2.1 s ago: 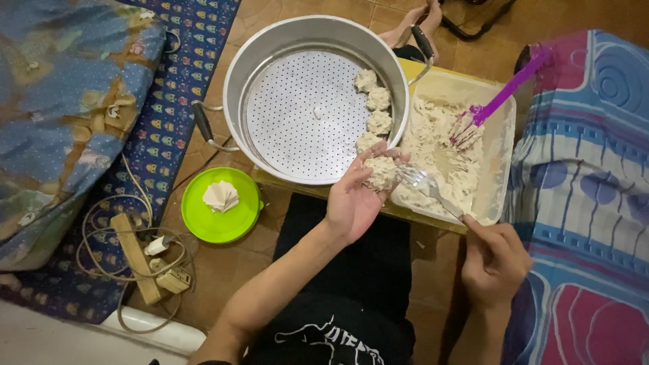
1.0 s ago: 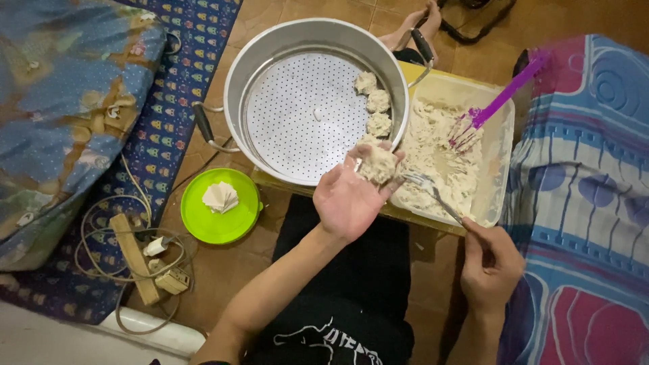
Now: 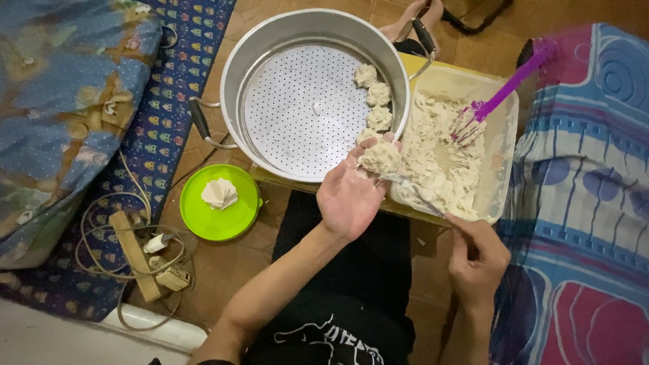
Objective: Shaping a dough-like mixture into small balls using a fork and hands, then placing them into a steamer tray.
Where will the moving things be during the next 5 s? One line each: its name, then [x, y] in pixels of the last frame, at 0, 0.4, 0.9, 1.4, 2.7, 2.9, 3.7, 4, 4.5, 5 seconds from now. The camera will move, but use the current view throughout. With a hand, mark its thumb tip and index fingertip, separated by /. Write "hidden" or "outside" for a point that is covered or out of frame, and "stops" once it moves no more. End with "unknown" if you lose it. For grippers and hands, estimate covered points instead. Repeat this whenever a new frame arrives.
metal fork: [424, 200] [415, 204] [420, 198] [429, 196] [464, 183] [476, 185] [424, 198] [427, 197] [448, 187] [424, 190]
dough ball: [380, 159] [368, 161] [368, 159] [370, 158] [387, 173] [387, 170] [388, 175] [387, 173] stops
left hand: [347, 165]/[372, 138] [350, 160]/[364, 135] [349, 165]/[356, 127] [354, 163]/[360, 139] [375, 162]/[393, 151] [371, 159]/[394, 146] [379, 164]/[395, 152] [383, 163]/[395, 151] [375, 169]/[390, 147] [371, 164]/[390, 145]
right hand: [454, 230]/[451, 217] [453, 236]/[448, 221] [456, 233]/[452, 220] [464, 229]/[462, 218] [503, 202]/[495, 194] [514, 211]/[509, 198] [457, 230]/[454, 218] [463, 230]/[461, 219] [476, 223]/[472, 212] [467, 227]/[462, 208]

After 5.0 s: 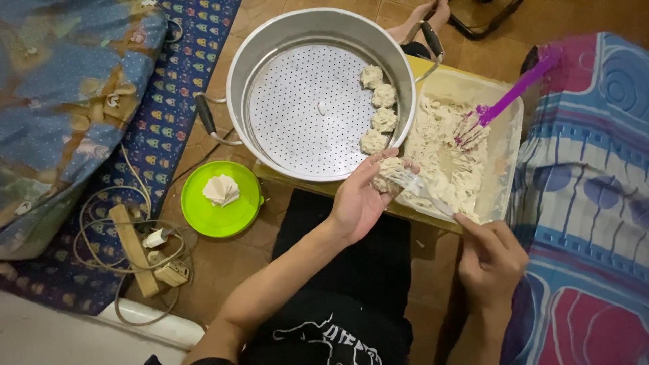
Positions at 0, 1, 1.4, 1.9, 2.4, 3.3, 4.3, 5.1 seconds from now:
metal fork: [428, 196] [432, 196] [418, 205] [434, 196] [438, 190] [416, 204] [419, 202] [395, 207]
dough ball: [389, 174] [385, 170] [379, 153] [386, 159] [388, 147] [373, 157] [360, 172] [357, 165]
left hand: [378, 168]/[397, 149] [365, 158]/[388, 138] [351, 151]/[371, 124] [353, 149]/[380, 137] [352, 158]/[378, 123] [351, 161]/[364, 129] [345, 172]/[345, 155] [334, 173]/[349, 138]
right hand: [471, 233]/[466, 214] [471, 230]/[467, 215] [455, 238]/[452, 225] [471, 236]/[467, 225] [468, 230]/[464, 219] [456, 244]/[451, 227] [455, 241]/[450, 226] [431, 240]/[424, 223]

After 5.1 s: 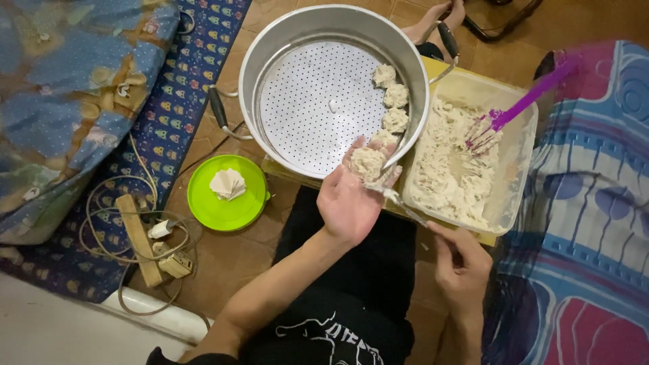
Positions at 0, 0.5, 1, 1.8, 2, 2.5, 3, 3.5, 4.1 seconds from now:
metal fork: [404, 207] [418, 210] [426, 204] [403, 215] [408, 207] [432, 207] [428, 199] [432, 196] [433, 197]
dough ball: [367, 163] [376, 165] [370, 167] [374, 166] [373, 164] [374, 167] [381, 172] stops
left hand: [344, 170]/[360, 136] [343, 172]/[367, 137] [348, 166]/[363, 143] [350, 169]/[370, 140] [347, 170]/[368, 141] [356, 171]/[361, 134] [366, 172]/[378, 144] [369, 174]/[383, 146] [370, 174]/[388, 147]
right hand: [439, 241]/[433, 224] [454, 245]/[448, 230] [466, 245]/[461, 230] [444, 253]/[437, 232] [444, 242]/[439, 226] [464, 242]/[463, 226] [469, 238]/[465, 219] stops

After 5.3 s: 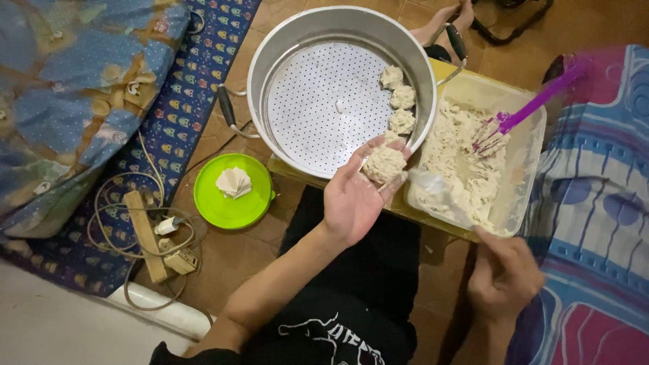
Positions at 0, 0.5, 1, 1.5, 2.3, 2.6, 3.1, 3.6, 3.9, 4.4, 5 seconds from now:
metal fork: [449, 202] [440, 196] [427, 200] [419, 200] [438, 193] [406, 205] [428, 197] [424, 193] [414, 204] [418, 201] [424, 195]
dough ball: [384, 164] [385, 159] [382, 156] [379, 162] [380, 161] [372, 158] [377, 166] [383, 151] [369, 154] [373, 161] [383, 150]
left hand: [361, 160]/[382, 137] [353, 161]/[370, 146] [353, 167]/[372, 140] [353, 169]/[374, 140] [345, 171]/[367, 141] [345, 170]/[360, 130] [347, 170]/[358, 144] [351, 173]/[362, 141] [349, 169]/[355, 126] [347, 163]/[354, 147] [348, 166]/[360, 144]
right hand: [481, 248]/[479, 230] [475, 236]/[471, 224] [465, 243]/[459, 224] [457, 238]/[451, 225] [467, 234]/[464, 222] [442, 241]/[438, 228] [463, 240]/[459, 225] [456, 237]/[452, 222] [449, 240]/[444, 228] [454, 238]/[450, 224] [456, 237]/[452, 221]

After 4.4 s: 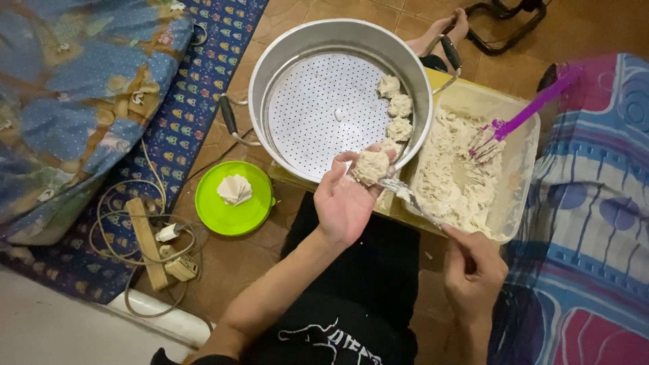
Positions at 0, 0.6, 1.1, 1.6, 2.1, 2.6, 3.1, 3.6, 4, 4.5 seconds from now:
metal fork: [416, 206] [421, 199] [413, 200] [402, 208] [424, 199] [420, 197] [416, 201] [403, 207] [417, 199] [406, 202]
dough ball: [370, 166] [380, 156] [376, 155] [365, 165] [379, 163] [373, 161] [374, 165] [371, 163] [372, 168] [370, 162]
left hand: [345, 169]/[352, 153] [346, 172]/[357, 150] [348, 174]/[365, 136] [345, 169]/[357, 142] [350, 169]/[363, 146] [354, 172]/[361, 147] [354, 171]/[364, 151] [352, 165]/[364, 140] [348, 167]/[355, 149] [343, 168]/[348, 136]

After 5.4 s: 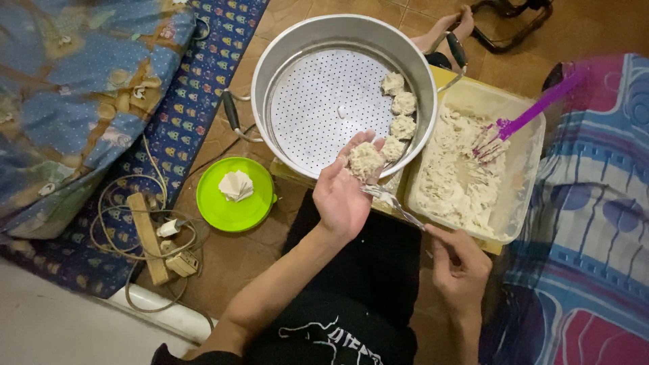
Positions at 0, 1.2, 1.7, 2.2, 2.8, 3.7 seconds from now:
metal fork: [399, 208] [423, 197] [410, 201] [405, 206] [477, 205] [496, 215]
dough ball: [366, 160] [380, 158] [382, 160] [365, 159] [349, 141] [360, 160]
left hand: [343, 163]/[363, 133] [349, 163]/[376, 137] [347, 164]/[379, 137] [343, 159]/[356, 125] [367, 125]/[371, 126] [372, 138]/[375, 128]
right hand: [434, 240]/[430, 226] [456, 236]/[452, 223] [445, 238]/[441, 223] [441, 242]/[435, 227] [506, 248]/[503, 237] [519, 261]/[519, 246]

